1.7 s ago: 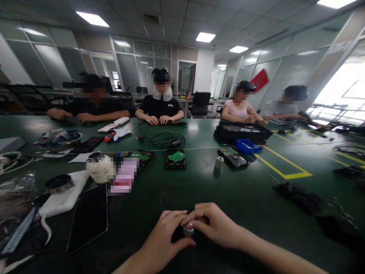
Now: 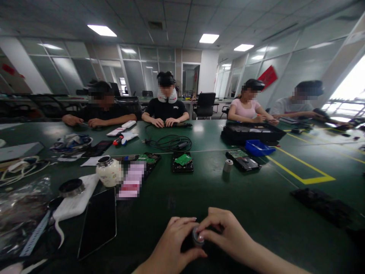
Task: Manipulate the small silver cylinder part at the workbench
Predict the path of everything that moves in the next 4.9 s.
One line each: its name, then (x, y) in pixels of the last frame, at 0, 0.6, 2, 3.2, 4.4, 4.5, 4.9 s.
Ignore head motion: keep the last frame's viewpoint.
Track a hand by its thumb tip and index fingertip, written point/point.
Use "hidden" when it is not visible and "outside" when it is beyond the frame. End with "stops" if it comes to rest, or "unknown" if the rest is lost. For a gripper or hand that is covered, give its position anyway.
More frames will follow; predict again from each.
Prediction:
left hand: (206, 259)/(203, 229) (200, 236)/(201, 227) (201, 234)/(207, 233) (185, 211)/(182, 211) (176, 199)/(167, 200) (173, 200)/(168, 199) (176, 202)/(173, 199)
right hand: (195, 234)/(195, 234) (195, 260)/(195, 234) (195, 253)/(197, 240) stops

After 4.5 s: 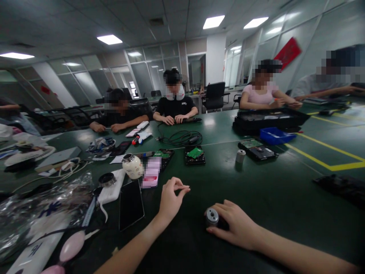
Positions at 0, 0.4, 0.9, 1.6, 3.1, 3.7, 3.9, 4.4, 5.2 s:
left hand: (188, 187)/(184, 186) (191, 189)/(188, 186) (214, 214)/(209, 209) (212, 213)/(205, 214) (213, 216)/(216, 207) (212, 214)/(215, 213) (200, 194)/(195, 190) (189, 190)/(189, 187) (211, 214)/(216, 212)

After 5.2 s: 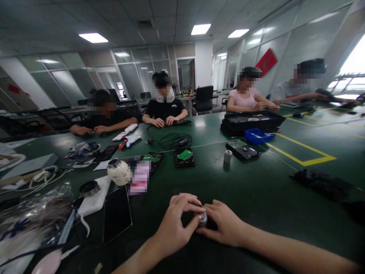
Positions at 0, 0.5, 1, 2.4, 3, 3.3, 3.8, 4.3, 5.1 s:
left hand: (199, 216)/(204, 213) (200, 215)/(193, 215) (182, 197)/(178, 194) (201, 217)/(203, 210) (184, 196)/(180, 197) (179, 196)/(180, 193) (197, 209)/(193, 206) (198, 216)/(198, 214) (200, 216)/(200, 213)

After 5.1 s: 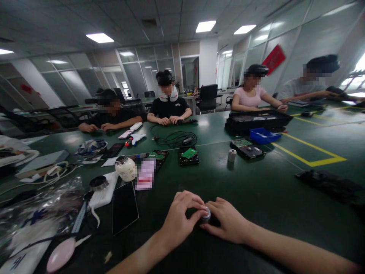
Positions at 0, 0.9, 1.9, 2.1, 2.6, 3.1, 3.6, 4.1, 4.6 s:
left hand: (205, 212)/(205, 210) (187, 197)/(188, 192) (205, 213)/(208, 211) (203, 210)/(204, 207) (207, 214)/(204, 207) (208, 215)/(209, 211) (190, 195)/(189, 192) (188, 194)/(188, 192) (204, 210)/(198, 207)

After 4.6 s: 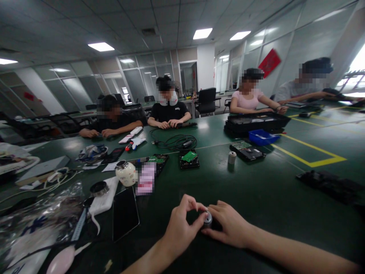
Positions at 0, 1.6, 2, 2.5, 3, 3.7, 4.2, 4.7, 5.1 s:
left hand: (205, 213)/(198, 211) (190, 224)/(187, 203) (211, 233)/(202, 203) (215, 237)/(207, 209) (215, 239)/(206, 210) (215, 234)/(209, 214) stops
right hand: (204, 232)/(207, 224) (208, 222)/(203, 205) (206, 209)/(205, 213) (227, 193)/(226, 193) (228, 195)/(224, 191) (226, 197)/(221, 193) (207, 215)/(204, 214) (212, 214)/(205, 220) (214, 213)/(205, 222)

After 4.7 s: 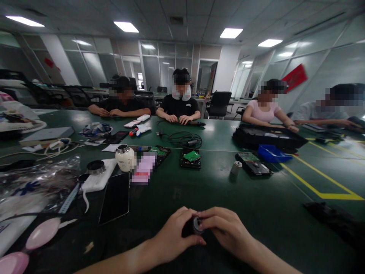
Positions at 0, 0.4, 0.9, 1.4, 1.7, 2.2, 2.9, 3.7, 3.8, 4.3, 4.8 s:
right hand: (209, 224)/(199, 229) (211, 224)/(200, 231) (206, 222)/(202, 228) (206, 223)/(204, 232) (205, 227)/(204, 236) (204, 228)/(201, 231) (223, 195)/(224, 198) (207, 221)/(208, 225) (205, 224)/(204, 230) (202, 224)/(202, 227) (204, 228)/(200, 229)

